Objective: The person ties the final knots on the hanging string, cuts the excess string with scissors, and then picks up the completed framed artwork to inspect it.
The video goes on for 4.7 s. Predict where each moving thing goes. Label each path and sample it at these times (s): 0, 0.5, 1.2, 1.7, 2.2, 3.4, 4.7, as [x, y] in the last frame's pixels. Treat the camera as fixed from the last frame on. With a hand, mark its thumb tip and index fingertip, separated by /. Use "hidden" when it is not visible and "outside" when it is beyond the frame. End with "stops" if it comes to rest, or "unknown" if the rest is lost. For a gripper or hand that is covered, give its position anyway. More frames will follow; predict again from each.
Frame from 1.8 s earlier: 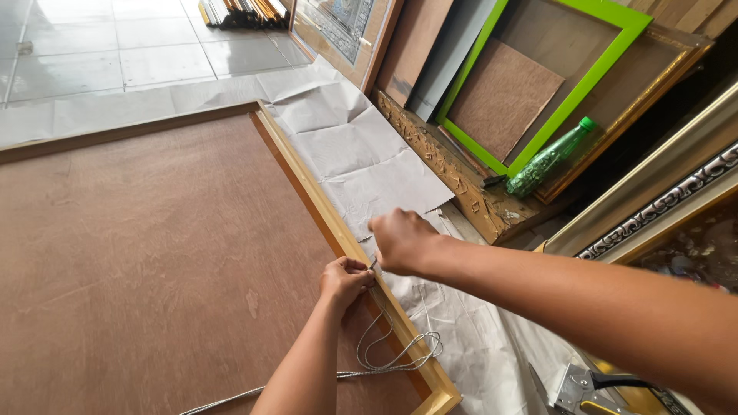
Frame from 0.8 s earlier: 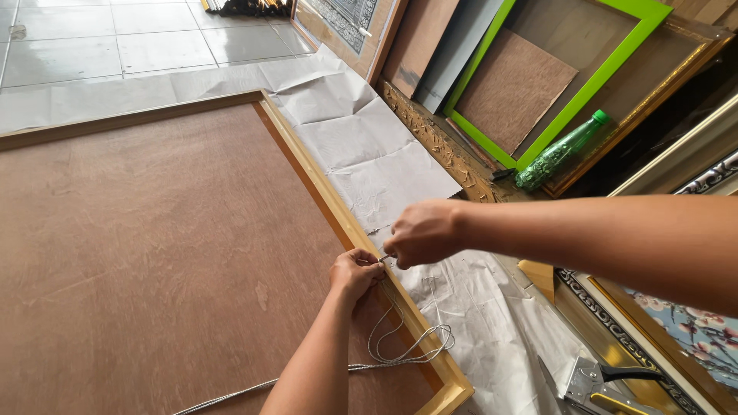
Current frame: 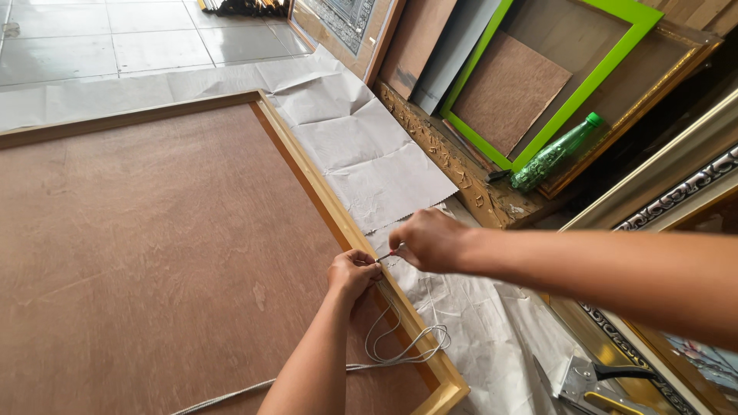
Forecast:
screwdriver with red and dark handle: [394, 250] [384, 254] [393, 244] [385, 254] [380, 256] [379, 251] [384, 240]
right hand: [398, 250]/[396, 252] [411, 236]/[399, 247] [399, 239]/[395, 237] [405, 240]/[404, 251] [403, 240]/[399, 250] [401, 232]/[394, 244] [389, 241]/[375, 240]

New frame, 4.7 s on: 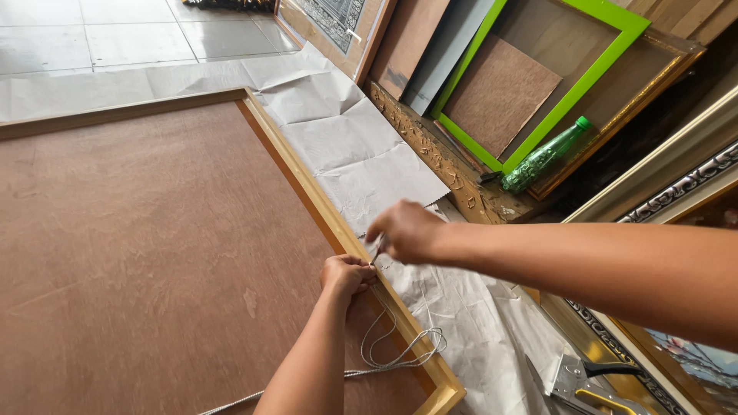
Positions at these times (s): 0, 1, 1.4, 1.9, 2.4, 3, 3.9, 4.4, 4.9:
screwdriver with red and dark handle: [382, 246] [375, 257] [388, 252] [459, 326] [460, 361] stops
white hanging string: [389, 359] [389, 359] [389, 359] [388, 351] [367, 355] outside [273, 414] outside outside
left hand: [376, 271]/[370, 268] [373, 269]/[368, 264] [373, 271]/[369, 268] [364, 313]/[374, 314] [356, 345]/[343, 314] outside outside outside outside
right hand: [384, 245]/[370, 244] [390, 233]/[386, 248] [386, 246]/[390, 237] [455, 333]/[465, 323] [371, 321]/[382, 315] outside outside outside outside

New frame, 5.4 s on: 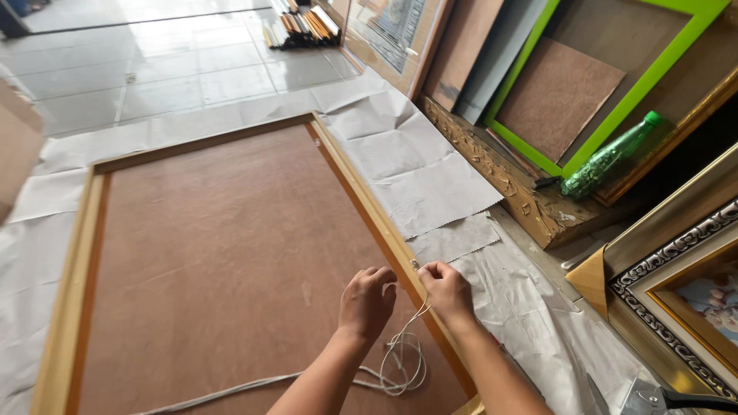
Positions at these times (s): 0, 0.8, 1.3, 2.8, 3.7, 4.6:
left hand: [392, 290]/[394, 282] [416, 280]/[410, 279] [417, 280]/[409, 278] [412, 281]/[410, 267] [414, 284]/[407, 268] [417, 281]/[405, 264]

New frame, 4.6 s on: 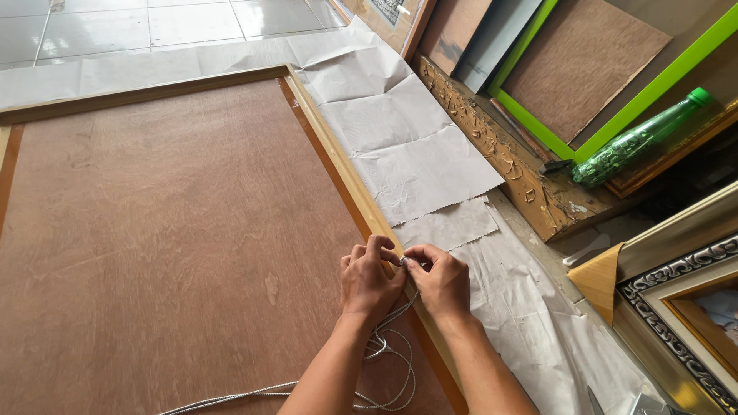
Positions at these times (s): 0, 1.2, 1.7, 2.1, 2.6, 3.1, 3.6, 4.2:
left hand: [404, 272]/[391, 252] [399, 275]/[391, 252] [398, 272]/[390, 253] [398, 271]/[390, 250] [401, 270]/[388, 254] [398, 271]/[386, 250] [404, 264]/[403, 263] [394, 255]/[391, 265]
right hand: [408, 262]/[404, 255] [406, 262]/[401, 260] [406, 265]/[402, 256] [406, 267]/[401, 259] [406, 265]/[402, 261] [408, 268]/[400, 260] [412, 261]/[409, 260] [423, 270]/[420, 269]

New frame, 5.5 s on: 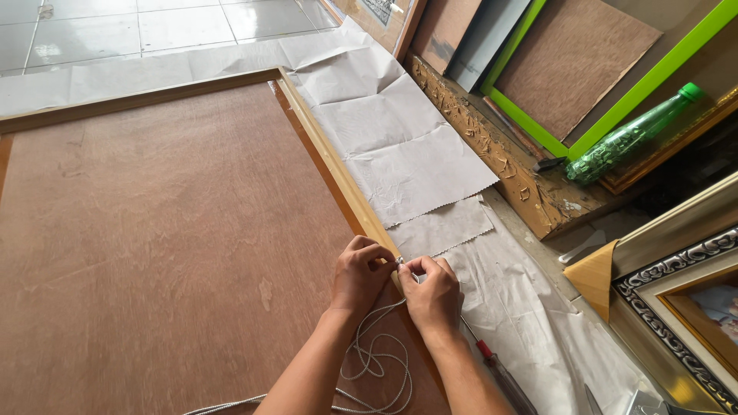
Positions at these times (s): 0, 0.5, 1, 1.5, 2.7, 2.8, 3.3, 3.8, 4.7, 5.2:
white hanging string: [372, 357] [373, 359] [373, 358] [371, 356] [369, 351] [368, 349] [382, 347] [381, 345] [377, 341] [380, 337]
left hand: [394, 268]/[391, 262] [394, 268]/[390, 262] [395, 266]/[391, 259] [394, 262]/[393, 256] [401, 246]/[399, 247] [408, 250]/[407, 248] [401, 269]/[393, 263] [394, 276]/[395, 262] [410, 254]/[394, 263] [391, 272]/[388, 255]
right hand: [402, 268]/[407, 275] [400, 269]/[403, 275] [404, 264]/[406, 270] [398, 269]/[402, 266] [392, 268]/[409, 256] [402, 260]/[407, 247] [417, 266]/[434, 258] [411, 279]/[410, 273] [402, 258]/[406, 249] [417, 268]/[416, 264]

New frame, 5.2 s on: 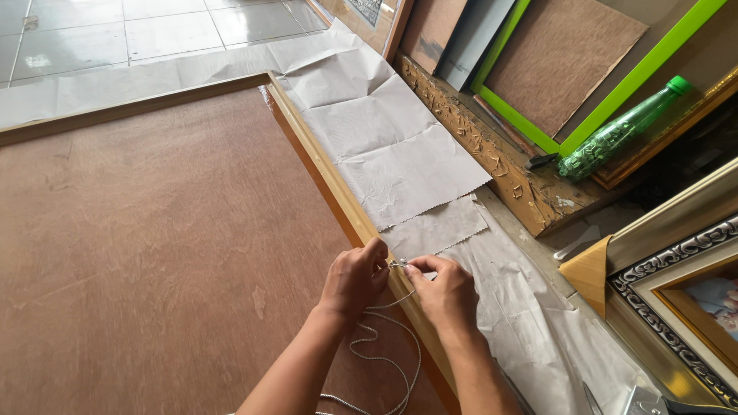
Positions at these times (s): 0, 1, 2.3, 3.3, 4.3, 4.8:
left hand: [386, 275]/[382, 258] [388, 265]/[394, 260] [387, 269]/[392, 263] [391, 278]/[387, 271] [396, 274]/[389, 274] [399, 274]/[392, 276]
right hand: [411, 271]/[410, 266] [395, 273]/[396, 275] [393, 262]/[399, 271] [398, 272]/[399, 263] [404, 263]/[399, 258] [420, 261]/[418, 247]

